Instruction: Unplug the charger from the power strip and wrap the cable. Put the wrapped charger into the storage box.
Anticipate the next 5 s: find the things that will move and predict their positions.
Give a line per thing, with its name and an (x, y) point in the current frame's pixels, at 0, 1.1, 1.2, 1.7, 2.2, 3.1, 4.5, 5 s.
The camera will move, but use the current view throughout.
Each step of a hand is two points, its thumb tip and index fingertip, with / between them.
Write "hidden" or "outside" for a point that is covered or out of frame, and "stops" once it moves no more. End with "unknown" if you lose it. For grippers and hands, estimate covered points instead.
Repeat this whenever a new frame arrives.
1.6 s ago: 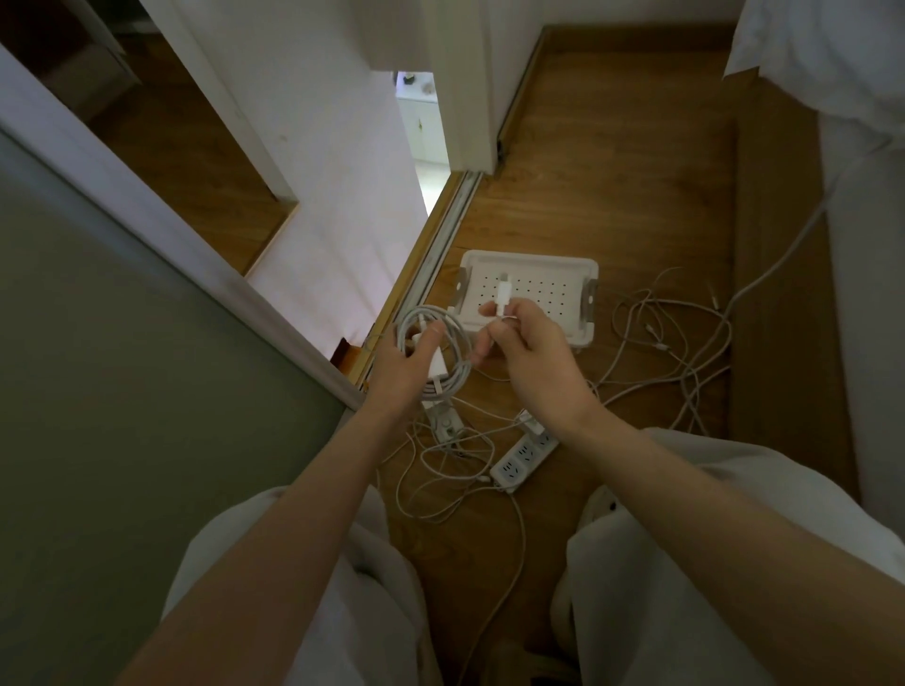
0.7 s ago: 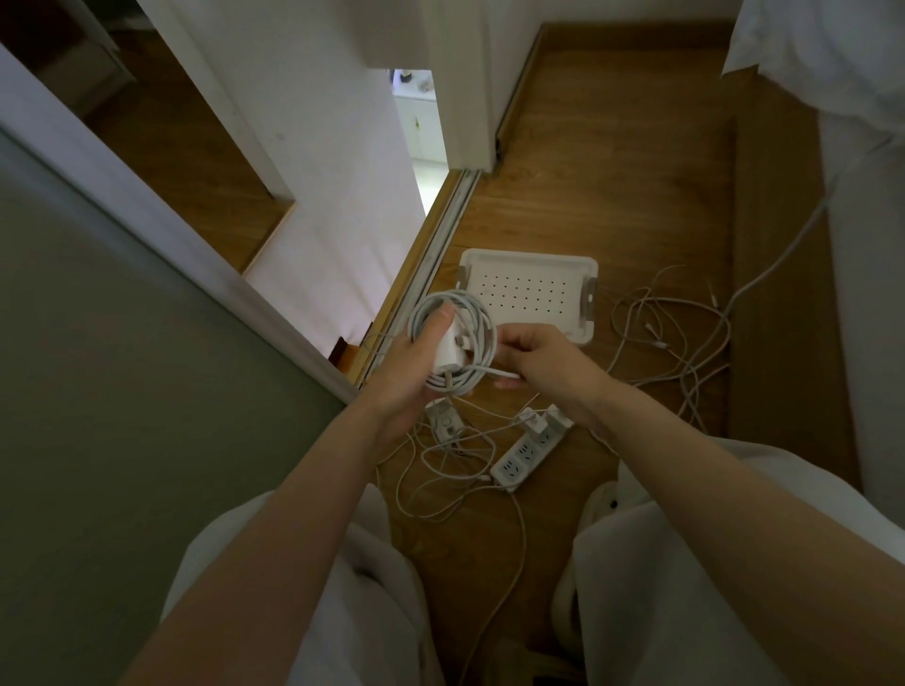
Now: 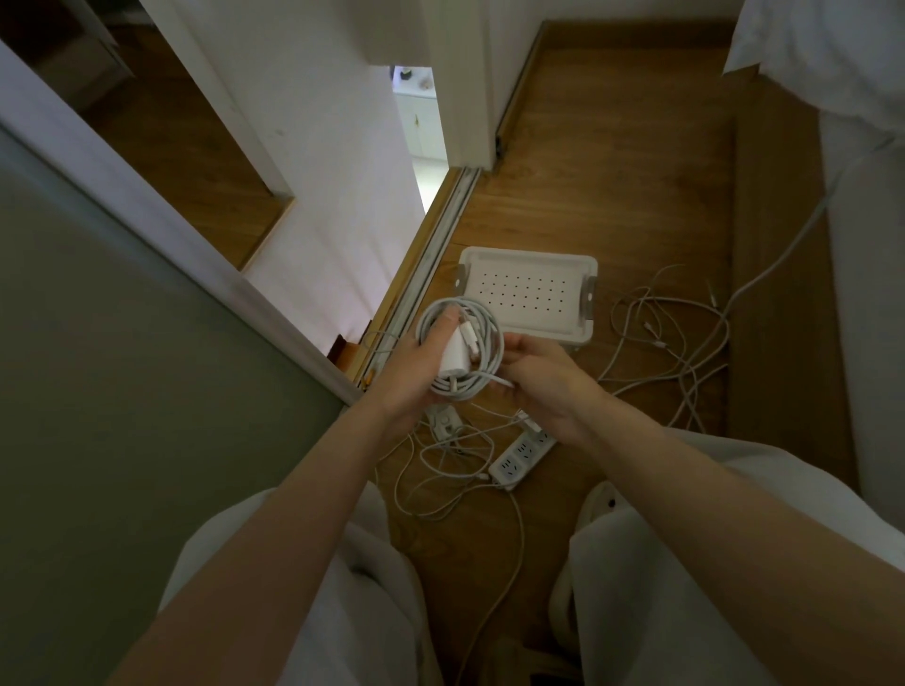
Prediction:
small white charger with coiled cable: (460, 348) (465, 348) (472, 343) (472, 326) (465, 304) (555, 303) stops
left hand: (456, 309)/(476, 321) (475, 309)/(476, 321) (476, 305)/(483, 316) (485, 296)/(483, 284) (456, 256)/(454, 263) (524, 295)/(530, 303) (537, 323)/(533, 302) (495, 301)/(489, 280)
right hand: (479, 365)/(467, 345) (509, 280)/(496, 284) (542, 268)/(523, 271) (526, 295)/(495, 320) (462, 267)/(466, 295) (554, 277)/(554, 292) (606, 306)/(610, 281) (534, 281)/(528, 261)

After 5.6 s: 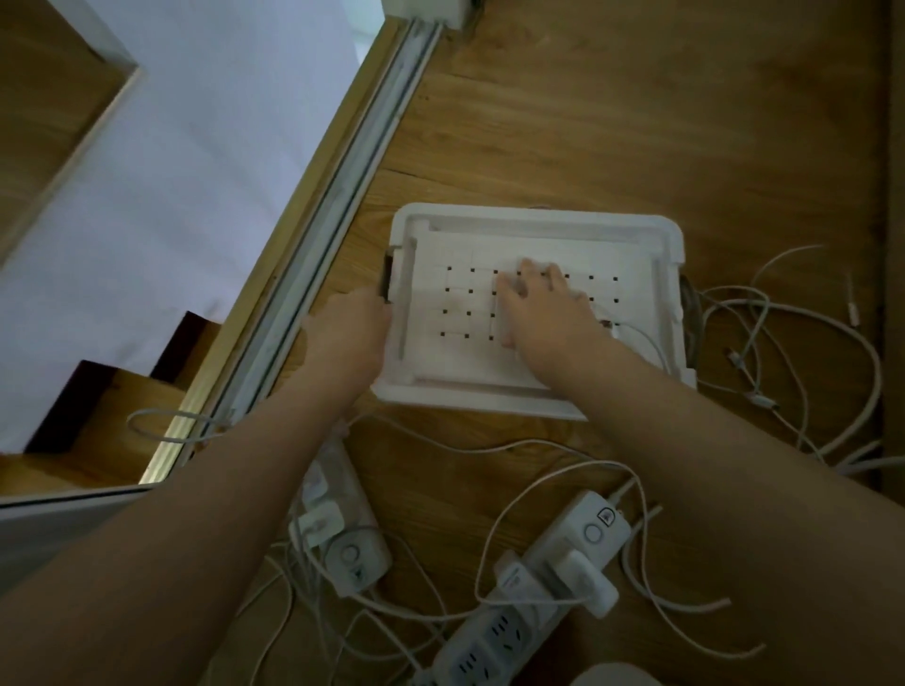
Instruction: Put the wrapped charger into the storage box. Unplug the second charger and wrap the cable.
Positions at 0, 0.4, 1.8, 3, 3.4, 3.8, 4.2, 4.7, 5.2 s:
small white charger with coiled cable: (625, 344) (625, 344) (569, 254) (497, 273) stops
white perforated box lid: (532, 310) (532, 310) (438, 150) (363, 241) (370, 239) (364, 262) (357, 269) stops
white plastic storage box: (534, 320) (534, 320) (534, 320) (560, 289) (643, 250) (587, 232) (580, 234) stops
white power strip: (527, 598) (527, 598) (527, 598) (527, 598) (527, 598) (527, 598) (527, 598) (526, 609) (526, 517)
left hand: (376, 306)/(378, 321) (382, 309)/(372, 278) (418, 238)/(413, 211) (369, 277)/(364, 257) (405, 276)/(397, 255) (415, 343)/(418, 305) (396, 374)/(402, 340) (520, 587)/(544, 538) (520, 498)/(554, 474)
right hand: (514, 327)/(500, 274) (503, 325)/(506, 255) (521, 265)/(598, 178) (486, 388)/(454, 361) (574, 354)/(541, 323) (521, 314)/(493, 308) (509, 328)/(478, 306) (620, 547)/(566, 508) (566, 508)/(562, 448)

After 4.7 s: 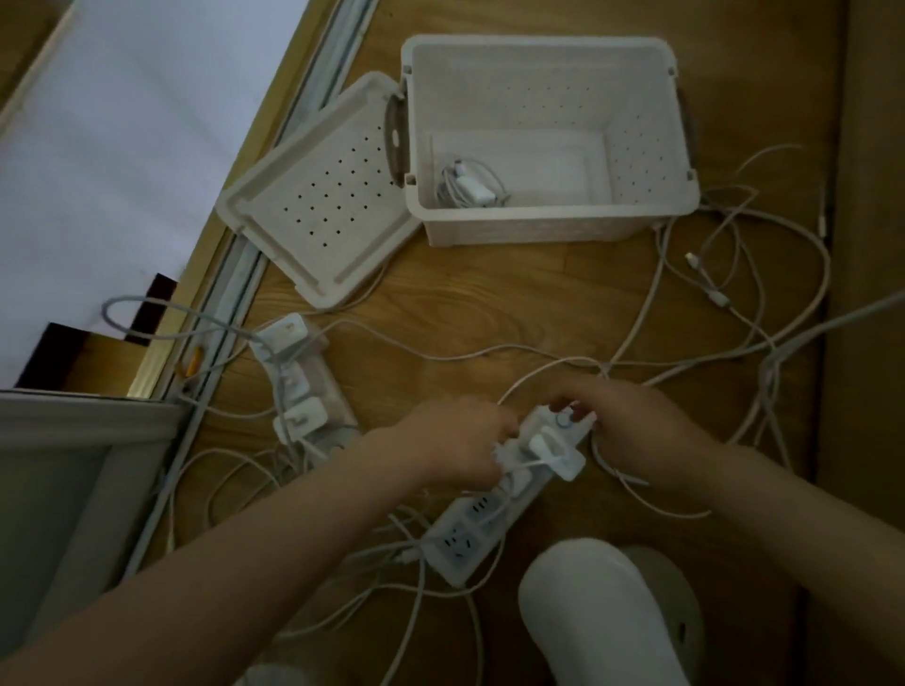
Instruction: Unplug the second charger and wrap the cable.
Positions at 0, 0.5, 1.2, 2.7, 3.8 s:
large white charger with cable: (557, 453) (557, 453) (552, 347) (542, 248) hidden
white power strip: (505, 495) (503, 414) (526, 388) (555, 544) (555, 544)
left hand: (497, 463)/(519, 425) (495, 387)/(527, 366) (528, 358)/(511, 355) (497, 165)/(558, 205) unknown
right hand: (587, 423)/(538, 394) (538, 394)/(534, 341) (528, 353)/(532, 325) (507, 221)/(457, 167) unknown

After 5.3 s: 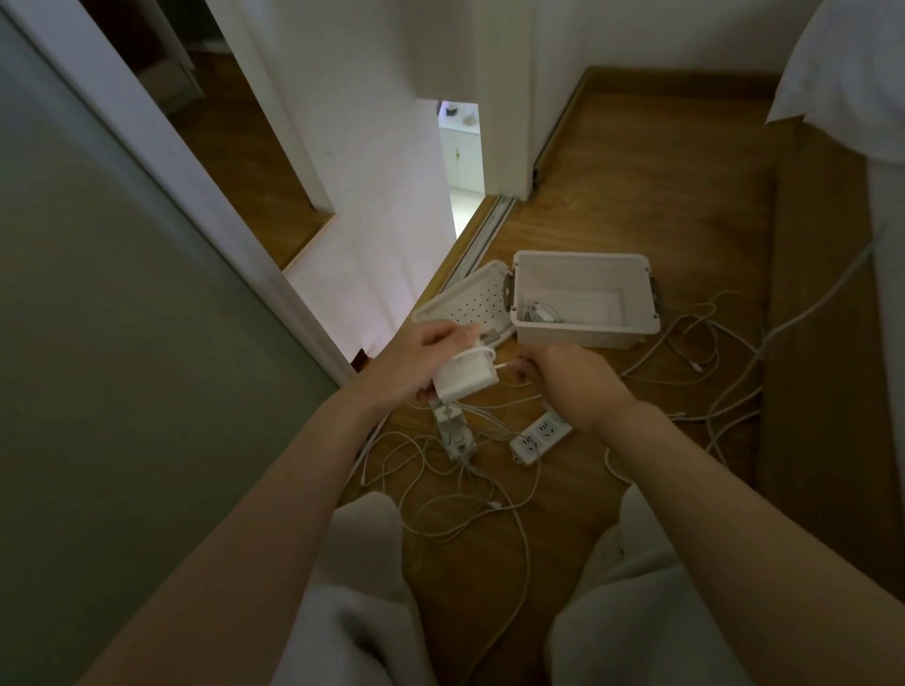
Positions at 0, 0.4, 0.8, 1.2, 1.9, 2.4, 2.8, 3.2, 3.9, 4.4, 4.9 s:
large white charger with cable: (465, 373) (450, 368) (453, 346) (446, 317) (469, 364) (433, 338) (439, 323) (458, 351) (457, 361) (445, 320) (454, 329)
left hand: (475, 326)/(482, 344) (461, 348)/(450, 336) (438, 319)/(436, 327) (437, 309)/(458, 311) (470, 337)/(474, 337) (417, 314)/(407, 312) (423, 308)/(448, 313) (451, 314)/(466, 329) (442, 328)/(430, 328) (428, 287)/(456, 308) (445, 288)/(475, 322)
right hand: (518, 357)/(519, 376) (505, 339)/(518, 368) (464, 369)/(460, 380) (471, 391)/(476, 413) (530, 325)/(530, 339) (459, 378)/(438, 369) (460, 410)/(435, 405) (514, 370)/(494, 371) (494, 358)/(474, 348) (459, 375)/(443, 391) (470, 349)/(463, 361)

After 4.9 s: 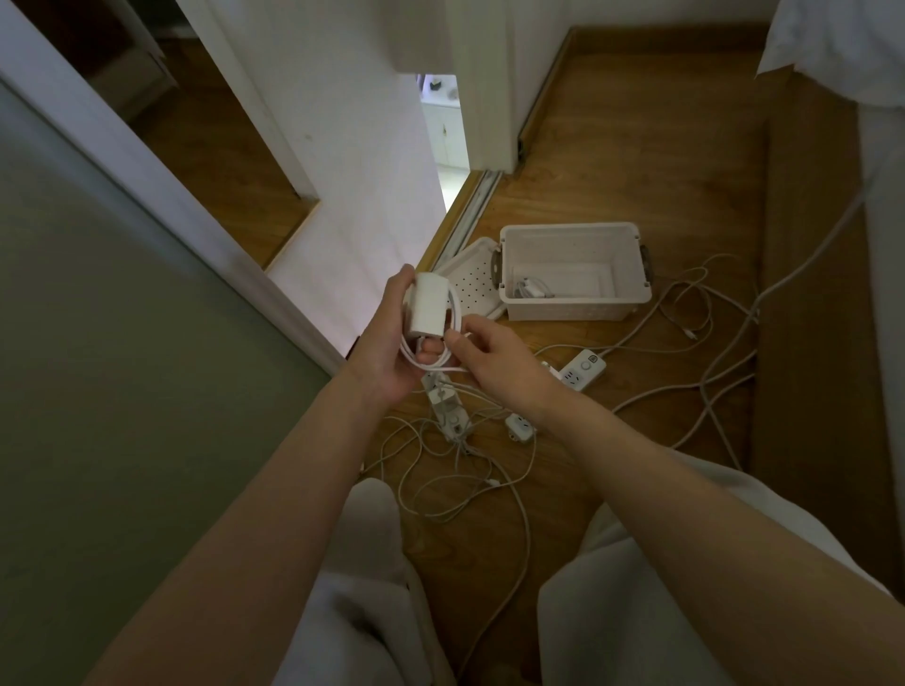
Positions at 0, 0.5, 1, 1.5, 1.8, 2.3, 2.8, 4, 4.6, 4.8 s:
large white charger with cable: (430, 310) (446, 325) (431, 304) (438, 303) (433, 302) (453, 307) (450, 309) (451, 346) (436, 323) (444, 297)
left hand: (418, 268)/(453, 301) (421, 303)/(440, 309) (443, 285)/(418, 269) (445, 285)/(423, 273) (439, 282)/(414, 274) (451, 287)/(445, 285) (445, 287)/(449, 288) (442, 312)/(448, 316) (416, 299)/(440, 309) (431, 281)/(419, 261)
right hand: (447, 329)/(440, 341) (458, 332)/(452, 345) (454, 333)/(456, 340) (484, 299)/(482, 303) (499, 305)/(490, 296) (502, 330)/(469, 323) (494, 321)/(473, 314) (465, 325)/(460, 313) (465, 295)/(462, 294) (497, 296)/(488, 303)

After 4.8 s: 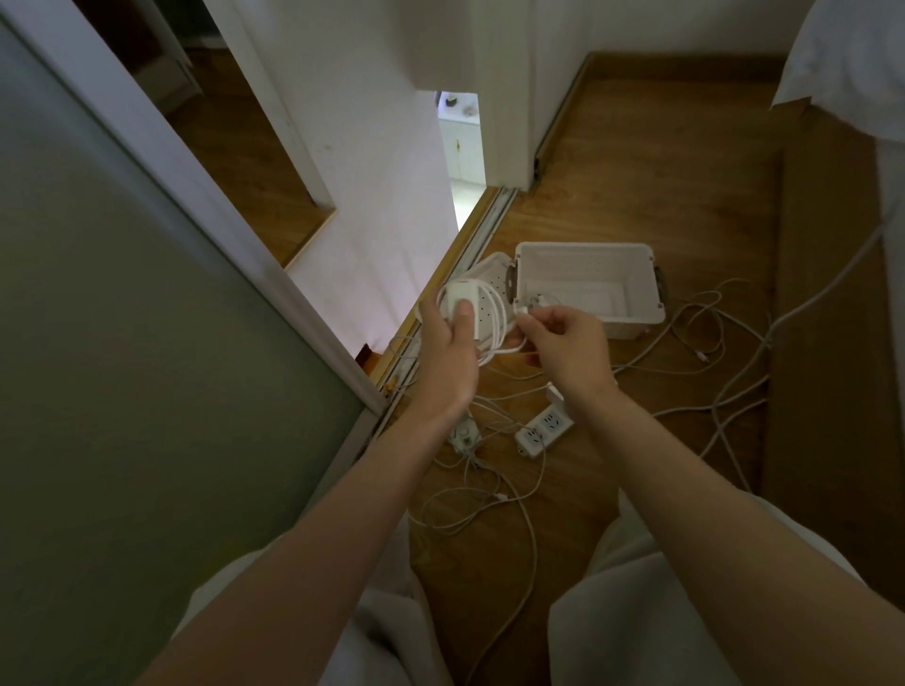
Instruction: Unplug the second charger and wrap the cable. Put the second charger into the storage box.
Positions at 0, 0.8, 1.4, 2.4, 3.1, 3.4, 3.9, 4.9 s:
large white charger with cable: (470, 311) (483, 336) (485, 353) (583, 285) (536, 321) (565, 307) (589, 285) (580, 312)
left hand: (459, 295)/(447, 275) (471, 314)/(477, 301) (475, 326)/(478, 322) (603, 286)/(574, 244) (547, 326)/(528, 303) (567, 329)/(553, 292) (529, 326)/(544, 306) (534, 324)/(549, 308)
right hand: (522, 313)/(512, 319) (506, 339)/(495, 340) (486, 354)/(487, 341) (613, 289)/(591, 283) (553, 316)/(530, 342) (549, 301)/(538, 310) (579, 278)/(589, 288) (587, 310)/(583, 303)

